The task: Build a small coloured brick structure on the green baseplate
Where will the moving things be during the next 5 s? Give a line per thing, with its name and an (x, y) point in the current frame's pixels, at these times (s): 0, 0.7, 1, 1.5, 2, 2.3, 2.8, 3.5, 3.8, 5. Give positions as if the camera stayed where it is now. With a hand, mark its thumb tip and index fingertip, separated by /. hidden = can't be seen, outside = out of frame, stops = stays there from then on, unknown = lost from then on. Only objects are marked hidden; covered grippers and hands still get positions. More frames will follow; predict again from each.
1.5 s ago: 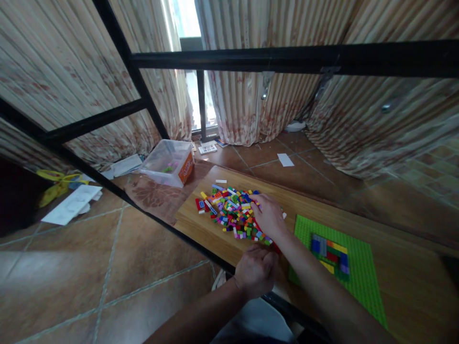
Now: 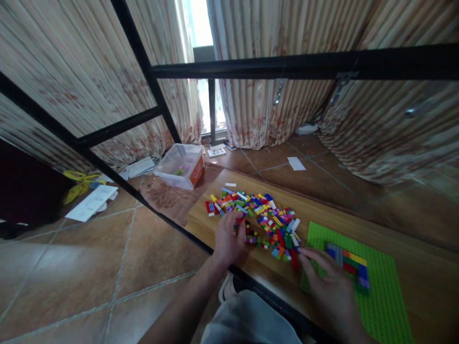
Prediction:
left hand: (241, 223)/(244, 216) (223, 204)/(230, 199) (228, 205)/(234, 201) (251, 226)/(252, 222) (264, 240)/(271, 230) (271, 242)/(275, 234) (296, 257)/(297, 257) (255, 229)/(263, 225) (254, 231)/(260, 224) (328, 279)/(324, 278)
right hand: (303, 259)/(298, 253) (321, 290)/(316, 283) (321, 290)/(316, 283) (303, 268)/(297, 259) (293, 250)/(289, 235) (289, 247)/(285, 236) (291, 267)/(286, 254) (296, 261)/(294, 247) (294, 259)/(289, 244) (326, 290)/(320, 273)

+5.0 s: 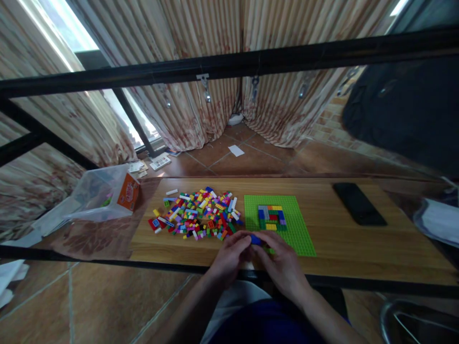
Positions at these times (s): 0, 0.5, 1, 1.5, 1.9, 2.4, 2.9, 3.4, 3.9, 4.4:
dark blue brick: (256, 240) (278, 227) (272, 220) (273, 220) (272, 221) (272, 221) (270, 220) (271, 221) (270, 223) (270, 226)
left hand: (253, 237)/(255, 238) (267, 235)/(266, 234) (265, 236)/(266, 222) (265, 237)/(266, 221) (263, 240)/(268, 223) (264, 238)/(268, 224) (265, 240)/(269, 224) (268, 237)/(268, 222) stops
right hand: (256, 247)/(250, 236) (279, 232)/(275, 226) (274, 222)/(270, 218) (277, 221)/(271, 215) (285, 228)/(274, 223) (285, 232)/(273, 222) (287, 236)/(273, 224) (289, 235)/(275, 221) (291, 233)/(277, 217) (285, 228)/(275, 216)

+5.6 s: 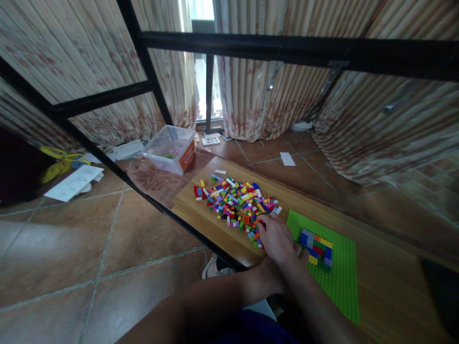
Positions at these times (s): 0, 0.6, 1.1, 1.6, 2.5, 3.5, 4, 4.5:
small lime green brick: hidden hidden hidden hidden hidden hidden (229, 193) (263, 246)
left hand: (304, 276)/(304, 258) (304, 276)/(305, 257) (304, 279)/(304, 260) (303, 278)/(305, 269) (305, 279)/(306, 271) (220, 194)/(227, 190) (231, 196)/(229, 196) (267, 251)/(263, 249)
right hand: (261, 223)/(257, 223) (266, 220)/(260, 218) (270, 217)/(266, 215) (281, 213)/(279, 208) unknown

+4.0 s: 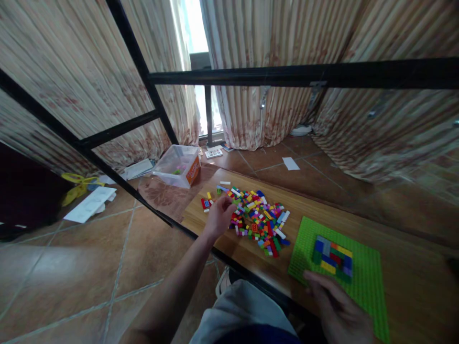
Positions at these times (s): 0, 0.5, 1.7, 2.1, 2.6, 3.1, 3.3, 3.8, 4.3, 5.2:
small lime green brick: (235, 203) (272, 252) hidden hidden hidden hidden hidden hidden hidden hidden
small light blue brick: hidden hidden hidden hidden hidden (286, 257) (308, 271) (343, 263) stops
left hand: (237, 205)/(235, 205) (276, 257)/(272, 256) (236, 223)/(238, 213) (225, 222)/(227, 215) (228, 218)/(230, 216) (282, 259)/(288, 259) (301, 271)/(308, 273) (310, 273)/(324, 269) (310, 273)/(322, 274) (312, 275)/(322, 277)
right hand: (313, 283)/(306, 276) (275, 264)/(270, 252) (265, 231)/(261, 224) (269, 245)/(265, 240) (273, 252)/(265, 248) (292, 261)/(288, 251) (310, 275)/(303, 266) (348, 266)/(343, 260) (344, 267)/(338, 259) (342, 263)/(336, 260)

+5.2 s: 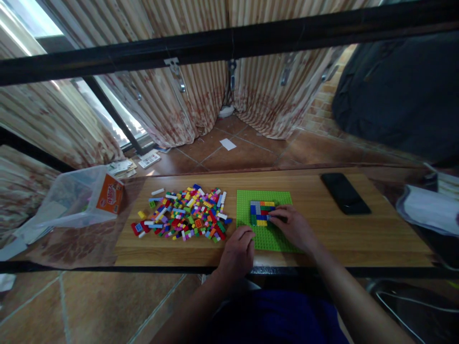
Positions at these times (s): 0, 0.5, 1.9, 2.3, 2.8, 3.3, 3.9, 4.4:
right hand: (270, 217)/(267, 216) (270, 217)/(267, 216) (269, 217)/(267, 217) (269, 217)/(267, 218) (270, 217)/(267, 218) (271, 217)/(268, 214) (278, 226)/(267, 219) (282, 231)/(266, 219)

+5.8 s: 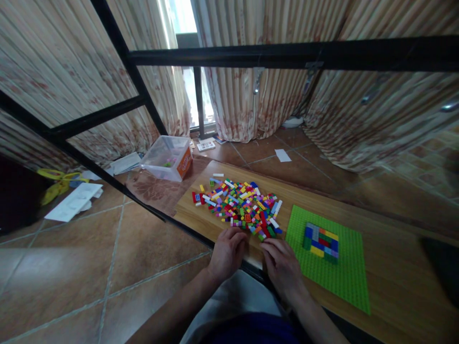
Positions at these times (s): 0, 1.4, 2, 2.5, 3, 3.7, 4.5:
light blue square brick: hidden (264, 251) (254, 239) (247, 232) stops
orange brick: hidden (273, 252) (267, 271) (270, 248) (259, 239) (254, 236) (254, 236)
small orange brick: hidden hidden hidden hidden hidden (258, 215) (294, 231)
left hand: (244, 242)/(249, 241) (269, 260)/(269, 248) (269, 265)/(268, 265) (247, 236)/(254, 231) (246, 237)/(251, 228) stops
right hand: (266, 250)/(259, 247) (274, 256)/(269, 252) (270, 268)/(265, 266) (269, 251)/(266, 243) (262, 242)/(263, 238) (262, 222)/(257, 217) (293, 235)/(288, 230)

